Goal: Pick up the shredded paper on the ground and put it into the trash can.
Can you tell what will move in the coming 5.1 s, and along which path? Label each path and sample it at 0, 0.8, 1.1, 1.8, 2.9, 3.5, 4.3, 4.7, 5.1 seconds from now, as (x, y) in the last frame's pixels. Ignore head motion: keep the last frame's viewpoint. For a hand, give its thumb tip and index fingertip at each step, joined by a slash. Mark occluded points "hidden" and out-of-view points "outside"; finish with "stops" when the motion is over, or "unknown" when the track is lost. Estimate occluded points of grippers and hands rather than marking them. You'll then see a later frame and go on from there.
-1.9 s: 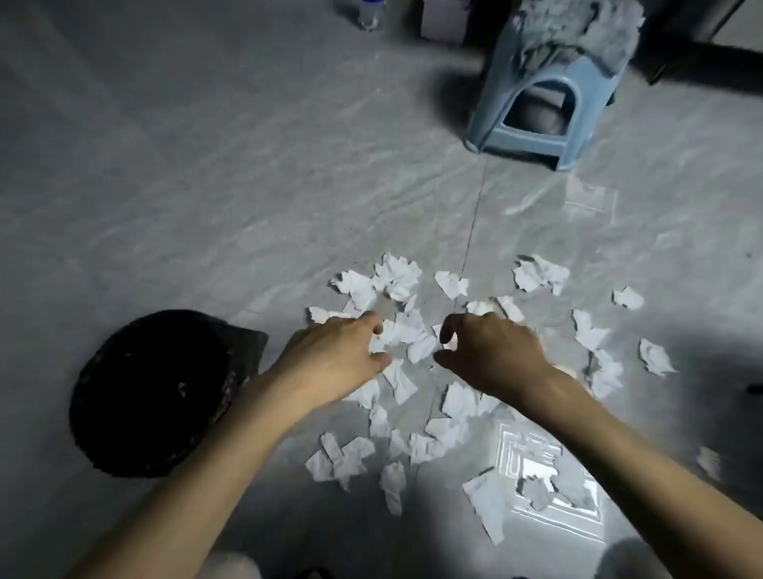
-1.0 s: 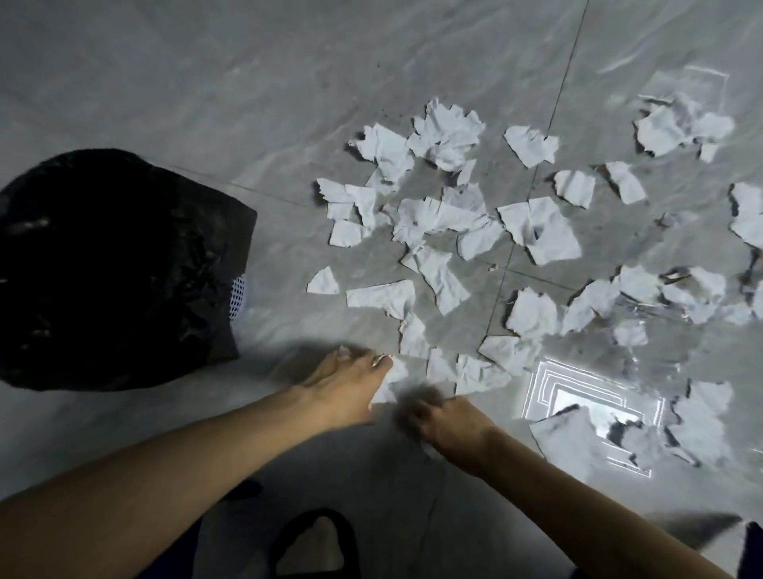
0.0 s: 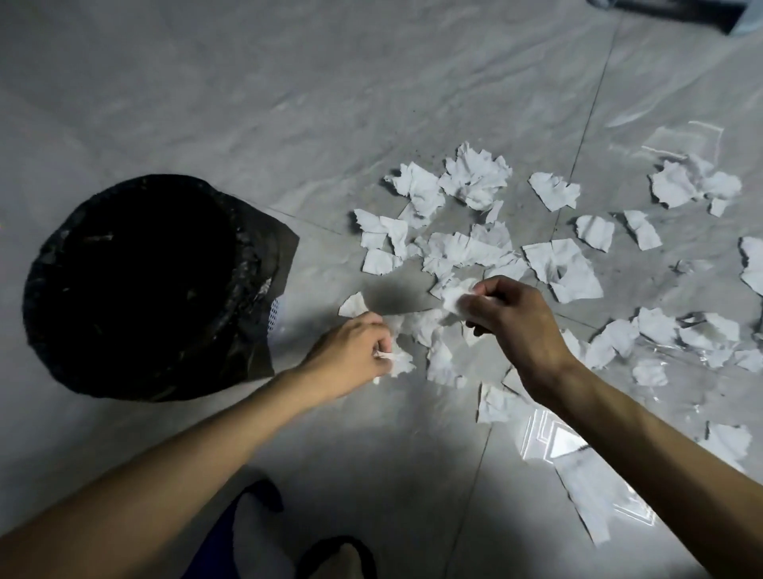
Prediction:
handful of white paper scraps: (395, 358) (240, 238) (112, 280) (190, 306) hidden hidden hidden hidden hidden
handful of white paper scraps: (455, 298) (309, 248) (154, 256) hidden hidden hidden hidden hidden hidden
handful of white paper scraps: (353, 306) (353, 306) hidden hidden (365, 327) (297, 190) (109, 334) hidden hidden
handful of white paper scraps: (417, 325) (417, 325) (417, 325) (417, 325) (477, 366) (396, 212) (185, 273) (203, 299) hidden
handful of white paper scraps: (555, 348) (555, 348) (555, 348) (555, 348) (555, 348) hidden hidden hidden (537, 365)
left hand: (388, 366)/(385, 361) (234, 241)/(225, 228) (108, 286)/(98, 267) (374, 315)/(379, 283) (356, 322)/(349, 309) (296, 164)/(285, 167) (99, 220)/(90, 166) (418, 265)/(425, 232) (458, 335)/(481, 286)
right hand: (463, 302)/(468, 303) (327, 250)/(335, 252) (196, 253)/(197, 237) (445, 385)/(433, 343) (499, 393)/(495, 389) (397, 207)/(401, 208) (244, 258)/(230, 220) (503, 334)/(504, 306) (547, 381)/(543, 357)

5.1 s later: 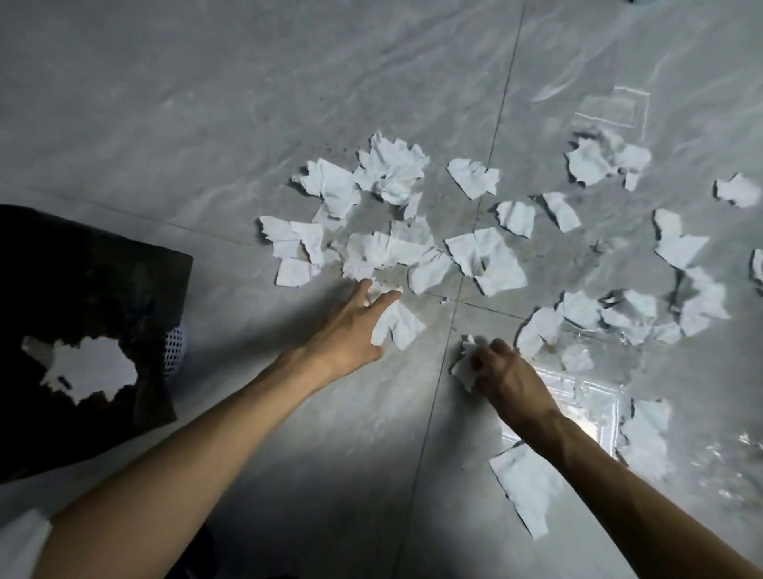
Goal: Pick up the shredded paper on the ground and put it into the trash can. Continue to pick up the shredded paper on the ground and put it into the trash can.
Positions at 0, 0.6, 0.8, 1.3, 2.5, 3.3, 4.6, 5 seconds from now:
handful of white paper scraps: (397, 322) (402, 329) (409, 312) outside outside hidden hidden hidden
handful of white paper scraps: (470, 363) (523, 482) (493, 420) (245, 255) hidden hidden hidden hidden
handful of white paper scraps: (293, 247) (293, 247) (293, 247) (293, 247) (293, 247) (296, 250) (40, 203) (13, 357)
handful of white paper scraps: hidden hidden hidden (360, 305) (360, 305) (364, 305) (171, 176) outside
left hand: (378, 348)/(398, 291) (380, 321)/(379, 323) (388, 306)/(385, 303) outside outside (270, 269)/(272, 210) outside outside
right hand: (477, 382)/(472, 356) (519, 447)/(506, 445) (506, 418)/(508, 417) (232, 282)/(249, 291) (44, 337)/(13, 328) (383, 326)/(362, 302) (180, 197)/(177, 188) outside

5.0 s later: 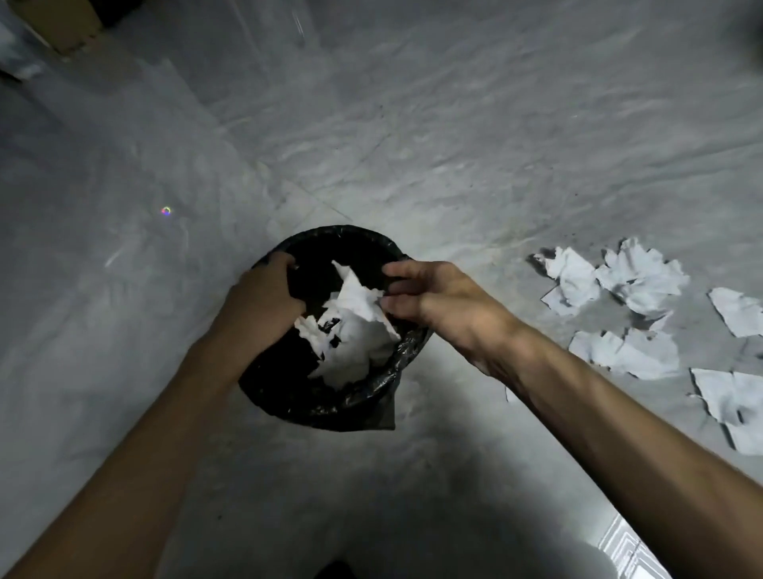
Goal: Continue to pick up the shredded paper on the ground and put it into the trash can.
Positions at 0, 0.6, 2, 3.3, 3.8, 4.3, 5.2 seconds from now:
handful of white paper scraps: (539, 382) (539, 382) (622, 354) hidden hidden hidden hidden
handful of white paper scraps: (733, 406) (733, 406) (709, 397) hidden hidden hidden hidden
handful of white paper scraps: hidden (641, 356) (641, 356) (641, 356) (641, 356) (650, 364) (709, 392)
left hand: (299, 302)/(297, 264) (546, 357)/(559, 323) (622, 348)/(618, 343) (625, 238)/(610, 202) (690, 380)/(688, 340) (645, 382)/(650, 352) (690, 393)/(716, 389)
right hand: (382, 306)/(379, 275) (586, 435)/(578, 412) (722, 418)/(728, 423) (745, 274)/(724, 271) outside outside outside

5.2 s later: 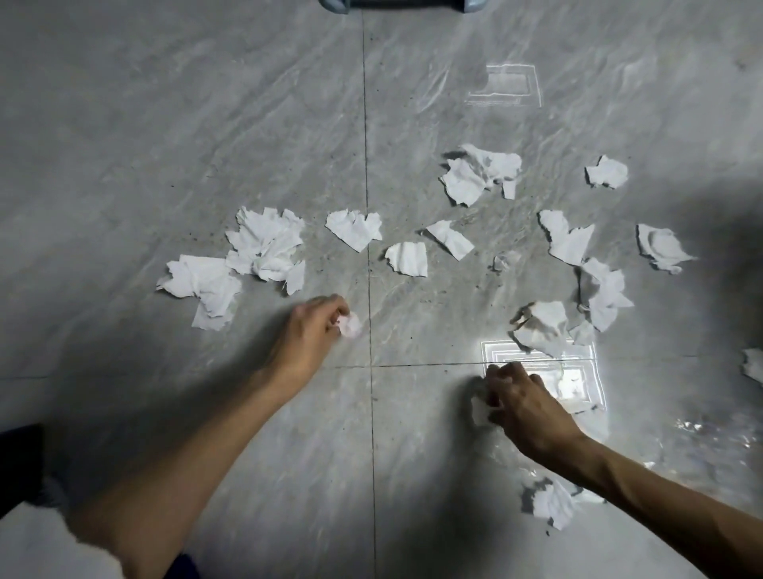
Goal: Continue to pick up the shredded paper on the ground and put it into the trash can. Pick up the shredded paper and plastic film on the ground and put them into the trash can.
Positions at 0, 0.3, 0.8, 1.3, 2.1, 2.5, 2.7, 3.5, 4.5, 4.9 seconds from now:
handful of white paper scraps: (348, 324) (309, 294) (273, 290) (288, 288) outside outside outside outside hidden hidden
paper scraps with clear plastic film: (484, 408) (462, 364) (392, 320) (406, 306) outside outside outside outside hidden hidden
left hand: (335, 336)/(345, 322) (298, 311)/(302, 265) (268, 303)/(275, 296) (281, 302)/(288, 299) outside outside outside unknown
right hand: (493, 409)/(482, 389) (467, 366)/(478, 371) (407, 321)/(419, 323) (421, 313)/(437, 318) (71, 277)/(68, 263) outside outside outside (7, 401)/outside (278, 355)/(259, 318)

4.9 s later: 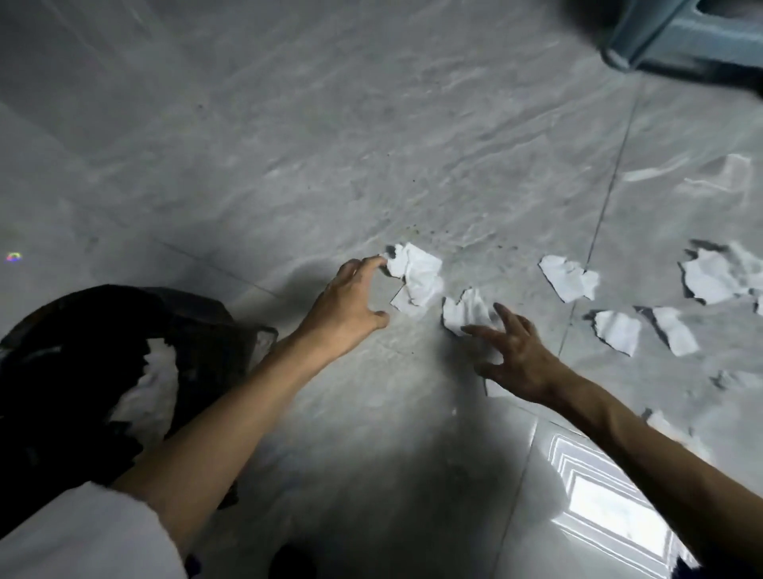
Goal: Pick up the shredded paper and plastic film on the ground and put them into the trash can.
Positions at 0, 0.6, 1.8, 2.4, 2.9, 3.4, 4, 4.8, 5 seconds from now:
trash can with black bag: (119, 388) (119, 388) (119, 388) (119, 388) (119, 388) (119, 388) (161, 402) (338, 299) (338, 299)
handful of white paper scraps: (415, 276) (430, 285) (637, 369) (680, 369) (437, 327) (76, 407) (93, 414) hidden hidden
handful of white paper scraps: (470, 313) (515, 377) outside (708, 511) (478, 380) (82, 383) hidden hidden hidden
left hand: (385, 315)/(387, 261) (416, 307)/(419, 271) (608, 365)/(620, 359) (643, 364)/(659, 356) (418, 340)/(390, 332) (41, 421)/(44, 392) (55, 351)/(78, 314) (697, 346)/(709, 327) outside
right hand: (472, 368)/(462, 326) (510, 400)/(503, 375) outside (680, 519)/(671, 484) (464, 375)/(473, 379) (81, 385)/(100, 362) (191, 383)/(208, 400) (712, 412)/(686, 399) outside

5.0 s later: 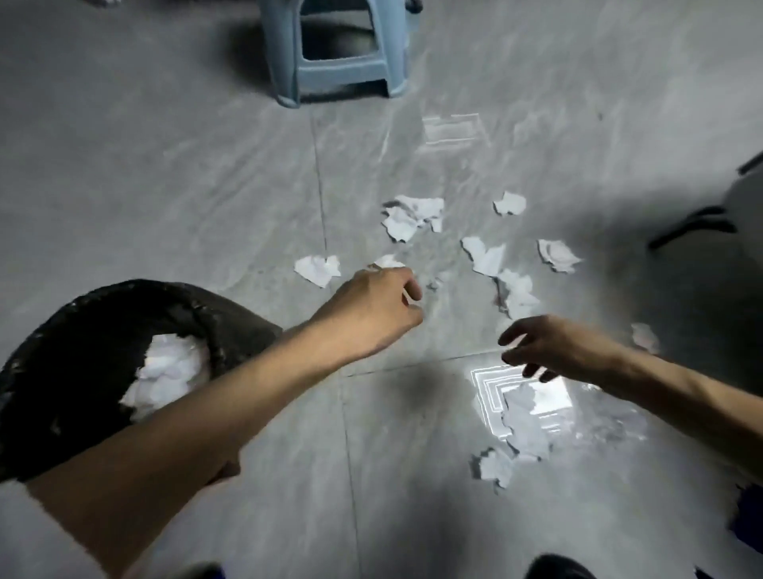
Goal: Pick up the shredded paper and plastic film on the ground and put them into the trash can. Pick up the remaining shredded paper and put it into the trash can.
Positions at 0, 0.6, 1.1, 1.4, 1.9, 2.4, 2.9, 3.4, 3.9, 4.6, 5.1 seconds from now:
handful of white paper scraps: (526, 423) (526, 423) (542, 431) (521, 349) (514, 339) (522, 331) (519, 353) (489, 262) (28, 272) (122, 391) hidden
clear plastic film with paper bits: (610, 418) (610, 418) (655, 374) (648, 360) (635, 365) (611, 365) (568, 472) (540, 354) (224, 275) hidden hidden
left hand: (426, 319)/(431, 307) (513, 476)/(545, 409) (535, 420)/(537, 420) (528, 352)/(516, 350) (519, 338)/(505, 328) (514, 339)/(510, 330) (514, 351)/(510, 348) (491, 267)/(483, 263) (55, 276)/(50, 270) (128, 287)/(145, 259) (349, 226)/(343, 207)
right hand: (513, 371)/(512, 359) (593, 435)/(599, 375) (638, 366)/(656, 357) (635, 363)/(640, 353) (625, 374)/(637, 357) (610, 368)/(608, 365) (580, 469)/(565, 468) (523, 347)/(541, 354) (205, 267)/(216, 271) (216, 299)/(210, 294) (442, 288)/(431, 259)

